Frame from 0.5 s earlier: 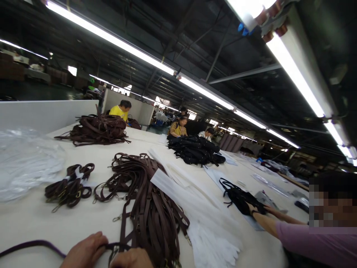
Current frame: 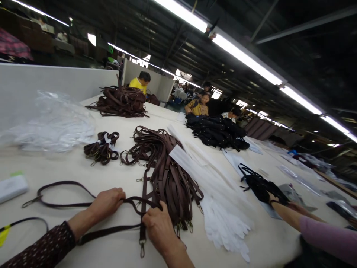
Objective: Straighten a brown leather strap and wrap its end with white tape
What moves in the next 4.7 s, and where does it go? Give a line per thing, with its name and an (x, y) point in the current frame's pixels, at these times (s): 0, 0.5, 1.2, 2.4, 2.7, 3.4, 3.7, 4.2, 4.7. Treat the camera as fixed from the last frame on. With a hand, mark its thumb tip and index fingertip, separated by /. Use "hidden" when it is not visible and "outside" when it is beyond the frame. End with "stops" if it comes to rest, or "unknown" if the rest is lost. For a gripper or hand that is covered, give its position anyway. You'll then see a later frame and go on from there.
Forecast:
brown leather strap with metal clasps: (128, 200) (131, 210) (134, 211) (109, 216) (111, 218) (113, 211) (115, 216) (121, 215) (121, 214)
left hand: (127, 201)/(126, 194) (126, 207)/(128, 209) (131, 210)/(132, 212) (91, 247)/(89, 253) (71, 222)/(72, 221) (78, 211)/(77, 215) (75, 210)/(79, 213) unknown
right hand: (149, 219)/(145, 224) (140, 213)/(136, 211) (139, 217)/(136, 204) (148, 217)/(144, 214) (149, 217)/(144, 214) (156, 219)/(146, 216) (155, 224)/(145, 222) (156, 230)/(147, 228) (158, 226)/(147, 225)

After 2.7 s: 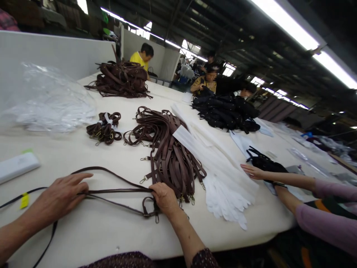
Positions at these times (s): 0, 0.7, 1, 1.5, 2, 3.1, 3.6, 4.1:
brown leather strap with metal clasps: (118, 191) (119, 186) (121, 190) (127, 189) (127, 188) (129, 187) (129, 187) (131, 184)
left hand: (82, 193)/(83, 193) (87, 185)/(87, 188) (84, 184)/(88, 187) unknown
right hand: (154, 191)/(149, 189) (160, 193)/(151, 191) (159, 197)/(150, 195) (160, 202)/(151, 200) (162, 199)/(152, 198) (161, 199)/(153, 196) (164, 200)/(155, 201) (164, 201)/(156, 201)

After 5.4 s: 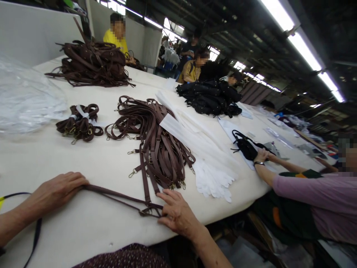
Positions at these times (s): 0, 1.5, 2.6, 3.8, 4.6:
brown leather strap with metal clasps: (118, 196) (123, 198) (120, 192) (119, 190) (109, 195)
left hand: (80, 185)/(90, 183) (104, 187)/(106, 185) (99, 184)/(99, 183) (97, 183)/(99, 181) (77, 199)/(78, 195)
right hand: (159, 223)/(164, 216) (159, 213)/(155, 203) (151, 221)/(145, 221) (154, 215)/(153, 212) (155, 207)/(153, 207)

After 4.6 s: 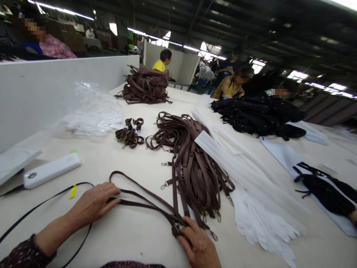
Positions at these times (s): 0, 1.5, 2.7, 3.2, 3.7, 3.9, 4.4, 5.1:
brown leather strap with metal clasps: (142, 205) (147, 204) (136, 193) (129, 196) (142, 200) (146, 194) (149, 196) (146, 207)
left hand: (119, 199)/(119, 196) (122, 195)/(123, 196) (105, 179)/(107, 179) (109, 184)/(115, 182) (139, 197)/(143, 197) (137, 192)/(140, 193) (133, 190)/(136, 190) (133, 199)/(138, 201)
right hand: (183, 235)/(181, 233) (186, 225)/(184, 228) (149, 195)/(145, 194) (150, 200)/(146, 197) (148, 199)/(146, 198) (156, 200)/(153, 198) (180, 192)/(176, 192) (164, 211)/(163, 214)

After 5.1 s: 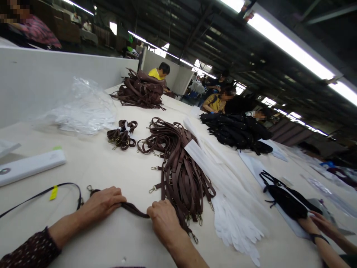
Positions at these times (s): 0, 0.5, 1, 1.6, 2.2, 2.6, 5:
brown leather strap with metal clasps: (134, 209) (139, 222) (138, 224) (130, 214) (131, 211) (129, 211) hidden
left hand: (120, 201)/(125, 204) (123, 225)/(126, 232) (124, 226)/(130, 231) (124, 220)/(132, 220) (125, 214)/(137, 199) (117, 216)/(127, 202) unknown
right hand: (151, 213)/(150, 216) (150, 196)/(144, 189) (141, 203)/(142, 200) (139, 215)/(140, 217) (141, 215)/(139, 215) (141, 217)/(140, 216) (237, 228)/(234, 222)

